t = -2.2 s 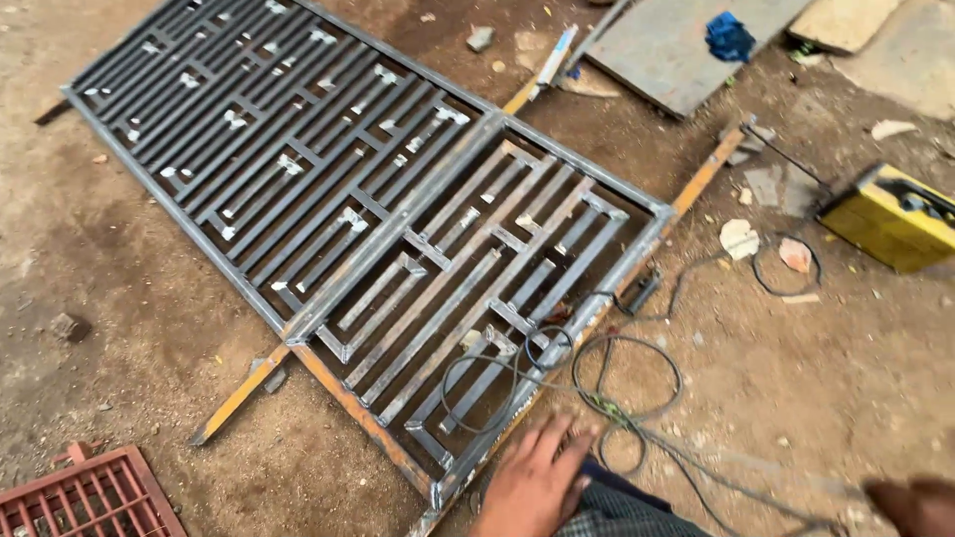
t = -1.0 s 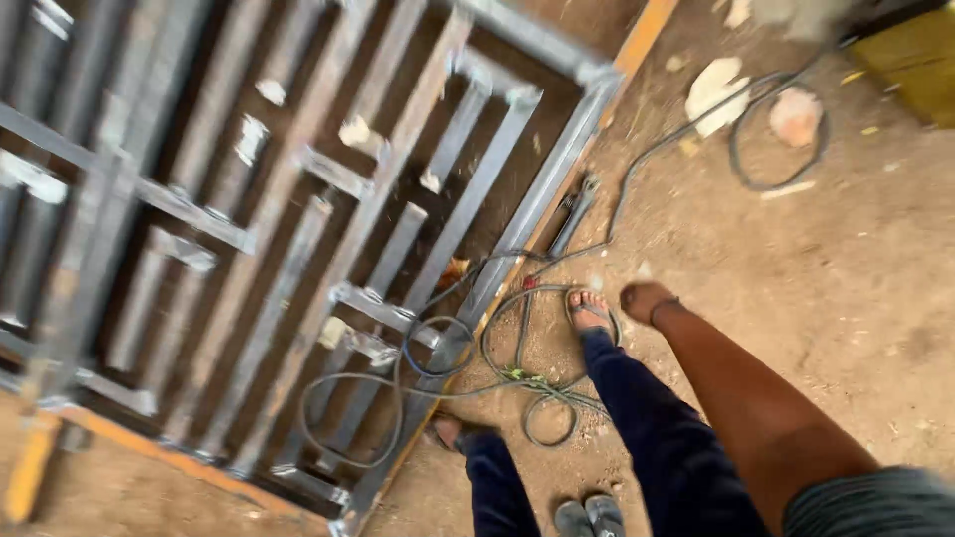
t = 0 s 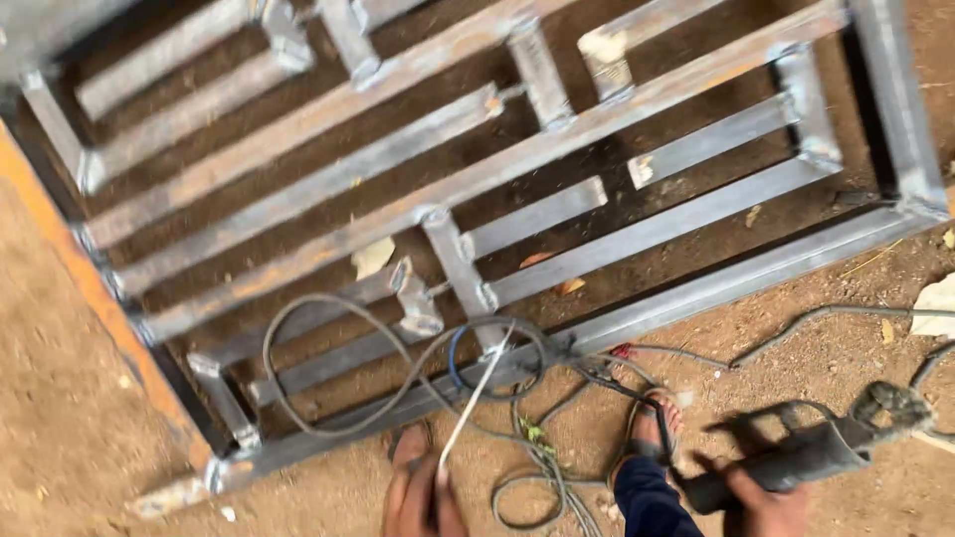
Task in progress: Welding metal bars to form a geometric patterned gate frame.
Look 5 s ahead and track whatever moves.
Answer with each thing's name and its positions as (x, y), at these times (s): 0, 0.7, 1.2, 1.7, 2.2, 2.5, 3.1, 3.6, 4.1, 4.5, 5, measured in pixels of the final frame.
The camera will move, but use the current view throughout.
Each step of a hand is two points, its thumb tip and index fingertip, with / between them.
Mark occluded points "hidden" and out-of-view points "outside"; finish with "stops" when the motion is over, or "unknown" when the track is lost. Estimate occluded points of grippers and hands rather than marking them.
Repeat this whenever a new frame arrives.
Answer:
black welding electrode holder: (806, 453) (671, 451) (652, 443) (654, 456) (654, 452) (654, 453) (647, 459) (661, 462) (643, 435) (624, 464) (638, 452)
thin white welding rod: (472, 406) (400, 453) (386, 447) (383, 450) (376, 456) (368, 453) (351, 459) (377, 460) (401, 457) (360, 458) (390, 454)
left hand: (425, 479)/(422, 463) (394, 476)/(394, 439) (389, 455)/(392, 429) (381, 464)/(388, 434) (389, 453)/(395, 436) (386, 451)/(392, 434) (374, 460)/(387, 436) (378, 459)/(385, 437) (423, 460)/(425, 434) (400, 448)/(400, 433) (412, 447)/(417, 427)
right hand: (727, 461)/(769, 430) (599, 488)/(593, 444) (574, 478)/(577, 459) (577, 485)/(577, 458) (578, 484)/(576, 458) (576, 486)/(574, 455) (578, 489)/(578, 451) (617, 507)/(602, 449) (605, 487)/(605, 432) (587, 509)/(581, 452) (592, 507)/(590, 455)

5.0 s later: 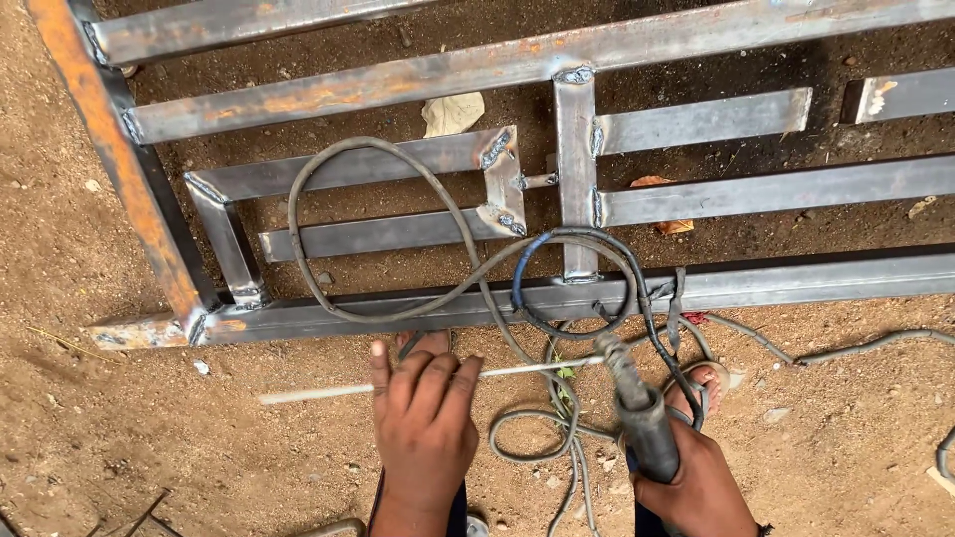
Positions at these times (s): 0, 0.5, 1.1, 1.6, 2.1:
thin white welding rod: (433, 379) (437, 411) (422, 420) (417, 414) (406, 407)
left hand: (460, 376)/(473, 354) (504, 405)/(522, 374) (512, 392)/(518, 376) (506, 390)/(512, 371) (496, 390)/(511, 366)
right hand: (635, 479)/(641, 422) (627, 479)/(631, 410) (618, 472)/(623, 439) (624, 473)/(631, 438) (628, 474)/(638, 410)

